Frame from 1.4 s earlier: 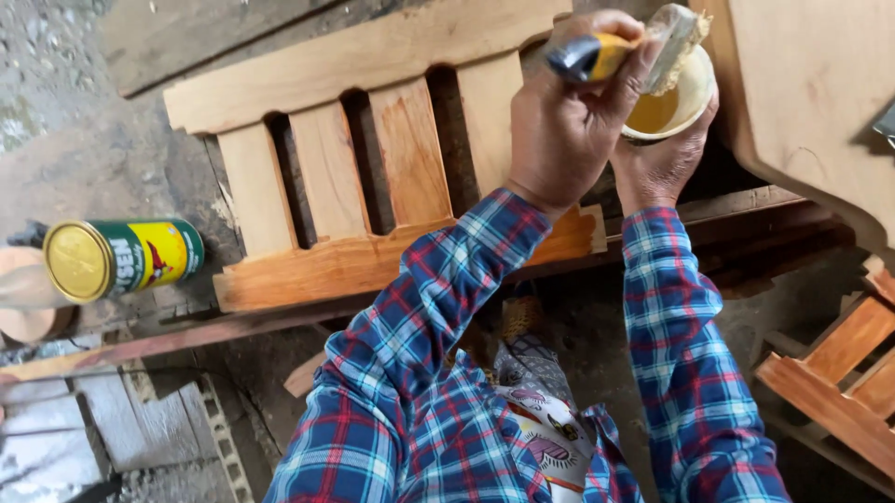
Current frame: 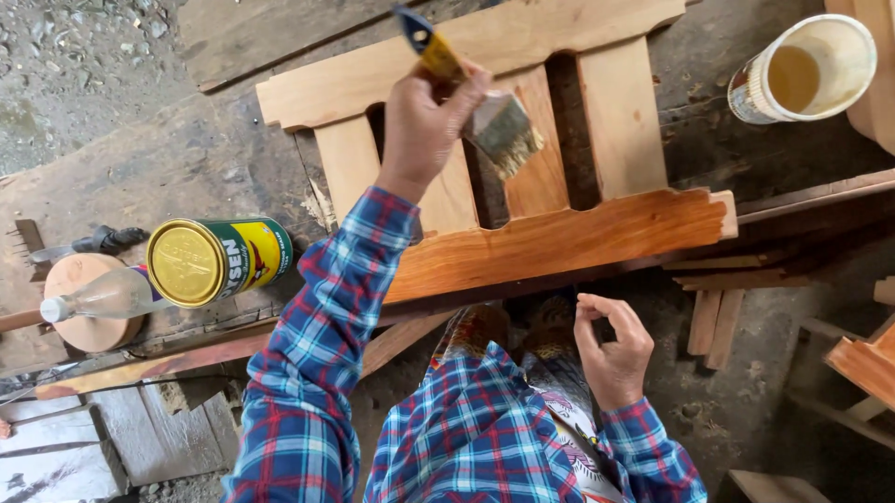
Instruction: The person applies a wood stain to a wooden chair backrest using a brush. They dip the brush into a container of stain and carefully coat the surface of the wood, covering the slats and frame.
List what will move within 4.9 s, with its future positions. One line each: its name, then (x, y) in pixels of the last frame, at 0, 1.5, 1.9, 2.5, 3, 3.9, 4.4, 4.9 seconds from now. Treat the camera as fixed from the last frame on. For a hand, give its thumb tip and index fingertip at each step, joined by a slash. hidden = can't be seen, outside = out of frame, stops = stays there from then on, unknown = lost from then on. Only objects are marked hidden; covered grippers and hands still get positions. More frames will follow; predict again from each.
paintbrush with yellow and blue handle: (466, 89) (556, 55) (534, 40) (497, 55) (524, 87) (555, 51) (525, 40) (536, 161)
left hand: (485, 82)/(482, 83) (585, 63)/(574, 59) (550, 24)/(529, 23) (520, 45)/(503, 43) (552, 93)/(539, 80) (585, 43)/(569, 43) (551, 44)/(532, 46) (550, 166)/(556, 138)
right hand: (583, 307)/(580, 297) (597, 290)/(595, 277) (594, 286)/(592, 274) (592, 287)/(590, 275) (590, 281)/(589, 271) (662, 271)/(672, 259) (686, 271)/(694, 261) (694, 269)/(699, 255)

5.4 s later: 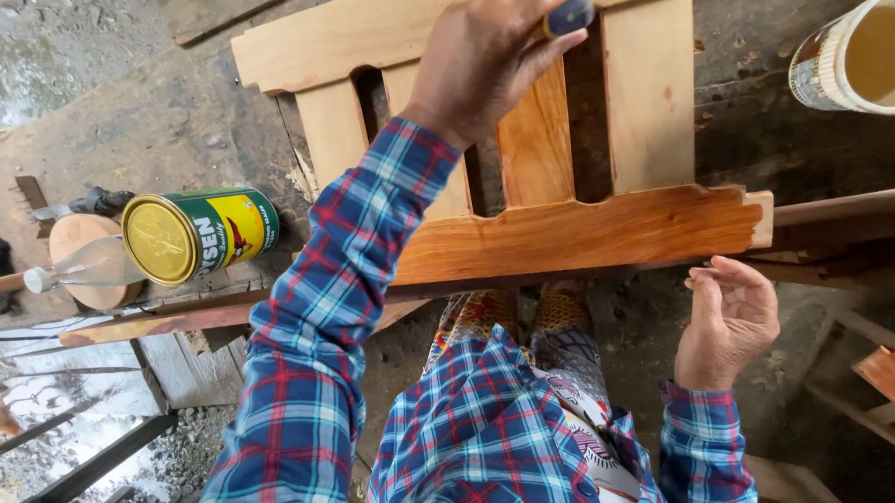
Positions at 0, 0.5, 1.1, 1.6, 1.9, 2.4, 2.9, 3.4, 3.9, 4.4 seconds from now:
paintbrush with yellow and blue handle: (559, 21) (534, 24) (500, 27) (528, 203) (554, 128) (551, 69) (559, 49) (612, 24) (623, 58) (617, 15)
slatted wooden chair backrest: (487, 134) (487, 134) (487, 134) (487, 134) (487, 134) (487, 134) (487, 134) (503, 119) (504, 121) (512, 126)
right hand: (707, 275)/(715, 263) (698, 269)/(706, 257) (705, 259)/(713, 249) (708, 257)/(717, 249) (710, 264)/(722, 255) (725, 269)/(735, 260) (740, 258)/(777, 243) (765, 232)/(743, 229) (757, 245)/(742, 240) (769, 275)/(755, 271)

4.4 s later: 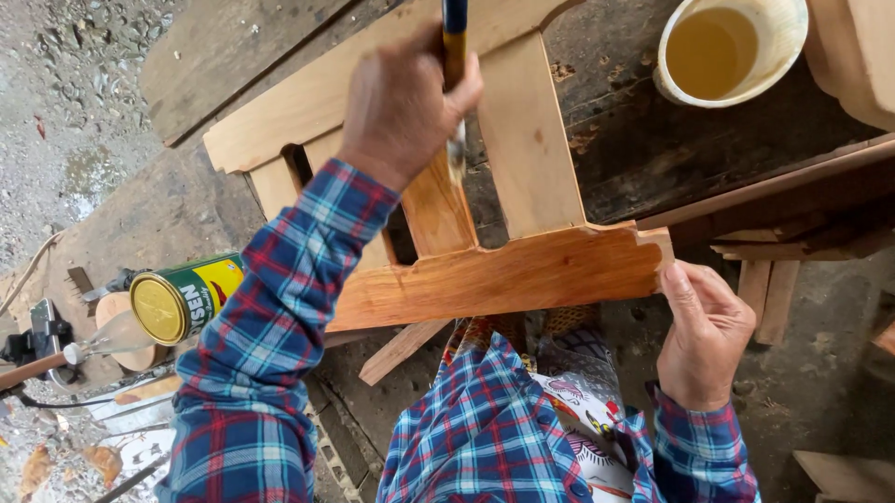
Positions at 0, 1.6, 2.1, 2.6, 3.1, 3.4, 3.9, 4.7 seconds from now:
paintbrush with yellow and blue handle: (454, 73) hidden (348, 117) (350, 162) (410, 231) (395, 281) (365, 152) (396, 214)
right hand: (671, 267)/(661, 265) (675, 265)/(669, 259) (678, 255)/(675, 253) (687, 245)/(677, 249) (682, 244)/(672, 249) (682, 243)/(672, 249) (676, 239)/(665, 253) (677, 239)/(664, 260)

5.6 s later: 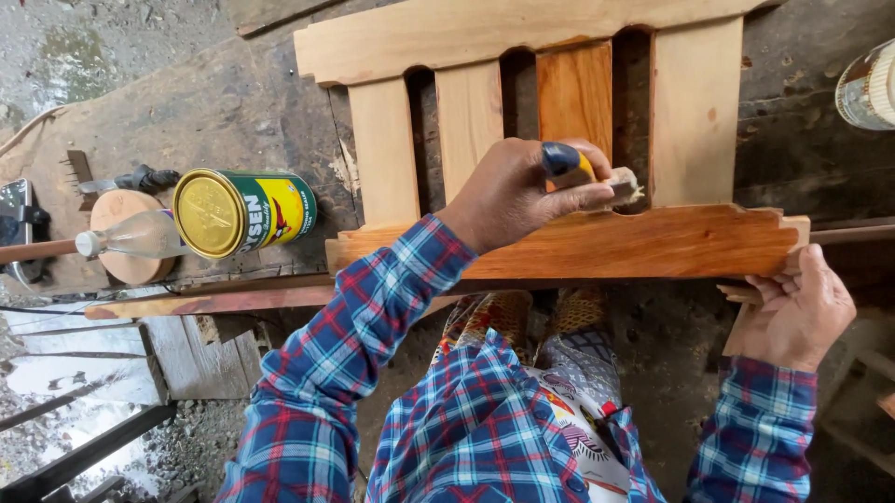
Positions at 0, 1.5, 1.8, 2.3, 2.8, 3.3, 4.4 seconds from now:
paintbrush with yellow and blue handle: (590, 173) (442, 76) (468, 176) (461, 99) (468, 174) (449, 182) (468, 189)
left hand: (610, 196)/(602, 188) (472, 95)/(459, 92) (479, 172)/(481, 180) (484, 122)/(480, 110) (484, 182)/(484, 172) (472, 211)/(471, 199) (492, 211)/(489, 202)
right hand: (811, 251)/(779, 276) (798, 255)/(793, 247) (797, 256)/(795, 249) (797, 256)/(790, 248) (792, 284)/(806, 267) (735, 282)/(746, 272) (732, 300)/(751, 283)

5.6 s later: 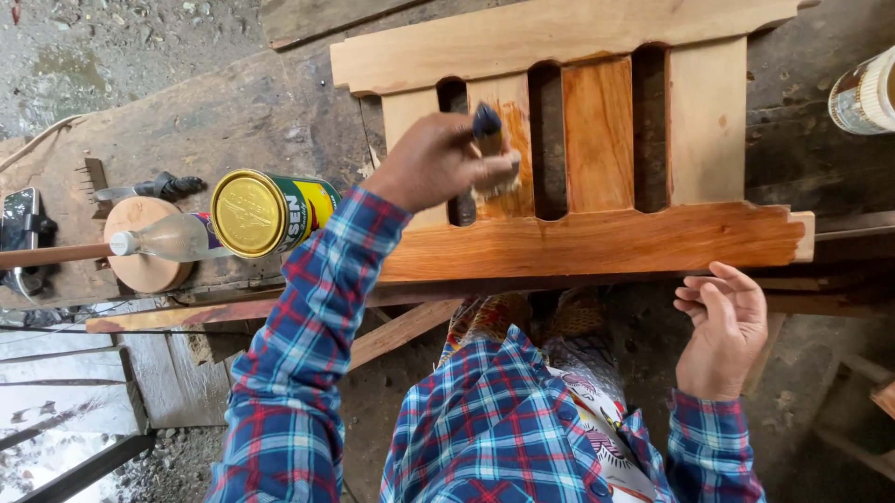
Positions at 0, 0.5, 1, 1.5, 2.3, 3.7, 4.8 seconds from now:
paintbrush with yellow and blue handle: (492, 148) (487, 185) (466, 110) (500, 117) (516, 66) (473, 108) (515, 80)
left hand: (511, 168)/(507, 166) (509, 204)/(506, 195) (489, 124)/(485, 123) (520, 130)/(510, 124) (538, 78)/(529, 64) (493, 118)/(489, 105) (534, 92)/(522, 89)
right hand: (708, 288)/(714, 269) (710, 288)/(713, 271) (706, 288)/(706, 271) (701, 286)/(701, 271) (712, 288)/(711, 274) (699, 282)/(697, 269) (749, 294)/(742, 329)

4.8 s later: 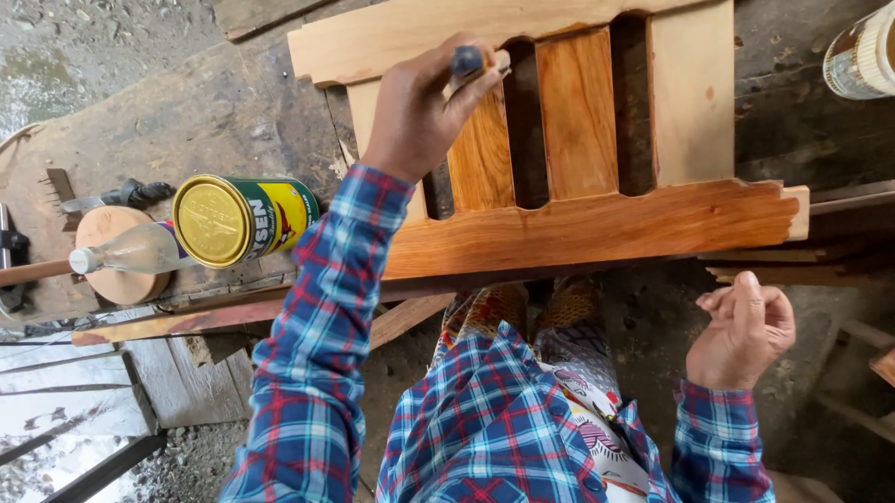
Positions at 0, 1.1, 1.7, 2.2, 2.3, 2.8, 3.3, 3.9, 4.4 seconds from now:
paintbrush with yellow and blue handle: (478, 63) (466, 131) (482, 75) (485, 77) (488, 73) (432, 90) (430, 154) (432, 182) (484, 53)
left hand: (500, 76)/(486, 73) (478, 139)/(483, 116) (497, 88)/(499, 60) (500, 95)/(502, 62) (501, 91)/(504, 63) (453, 103)/(453, 88) (449, 161)/(454, 154) (453, 188)/(456, 170) (494, 65)/(498, 33)
right hand: (744, 276)/(738, 314) (679, 281)/(701, 268) (732, 235)/(743, 226) (752, 219)/(764, 209) (750, 219)/(764, 209) (729, 215)/(740, 207) (718, 217)/(725, 210) (703, 220)/(709, 214) (697, 232)/(704, 225)

